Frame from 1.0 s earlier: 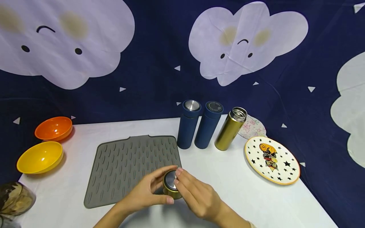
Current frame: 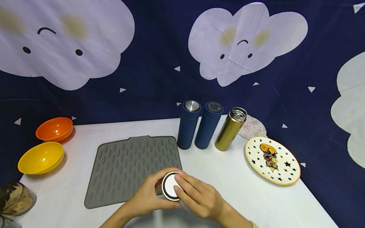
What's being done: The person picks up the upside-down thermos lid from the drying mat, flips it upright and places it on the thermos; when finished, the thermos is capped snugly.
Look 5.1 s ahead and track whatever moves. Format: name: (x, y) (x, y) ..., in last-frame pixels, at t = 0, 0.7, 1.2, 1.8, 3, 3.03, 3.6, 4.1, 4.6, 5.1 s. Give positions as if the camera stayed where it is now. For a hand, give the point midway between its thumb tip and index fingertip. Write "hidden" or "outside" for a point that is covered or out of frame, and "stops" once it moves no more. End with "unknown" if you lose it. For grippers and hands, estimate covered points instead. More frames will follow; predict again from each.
gold thermos lid with silver top: (172, 186) (161, 174) (160, 171) (166, 151) (214, 138) stops
gold thermos body: (230, 130) (230, 130) (231, 133) (208, 157) stops
left hand: (181, 188) (169, 176) (168, 173) (174, 152) (220, 139) (220, 139) (216, 138) (219, 137) (217, 135) (216, 135)
right hand: (179, 191) (234, 130) (230, 128) (205, 151) (205, 154) stops

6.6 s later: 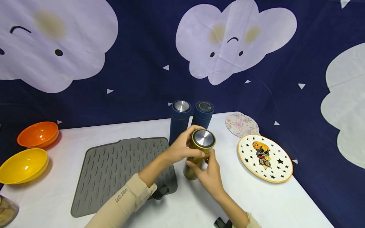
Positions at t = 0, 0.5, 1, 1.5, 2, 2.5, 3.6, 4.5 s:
gold thermos lid with silver top: (203, 140) (203, 140) (204, 141) (204, 141) (203, 140) (203, 139) (200, 143) (227, 112)
gold thermos body: (197, 160) (196, 161) (197, 161) (197, 161) (196, 161) (197, 159) (195, 162) (218, 131)
left hand: (206, 140) (205, 137) (205, 138) (207, 137) (206, 138) (202, 134) (209, 149) (158, 160)
right hand: (196, 154) (196, 154) (196, 155) (196, 155) (195, 154) (195, 154) (194, 156) (219, 126)

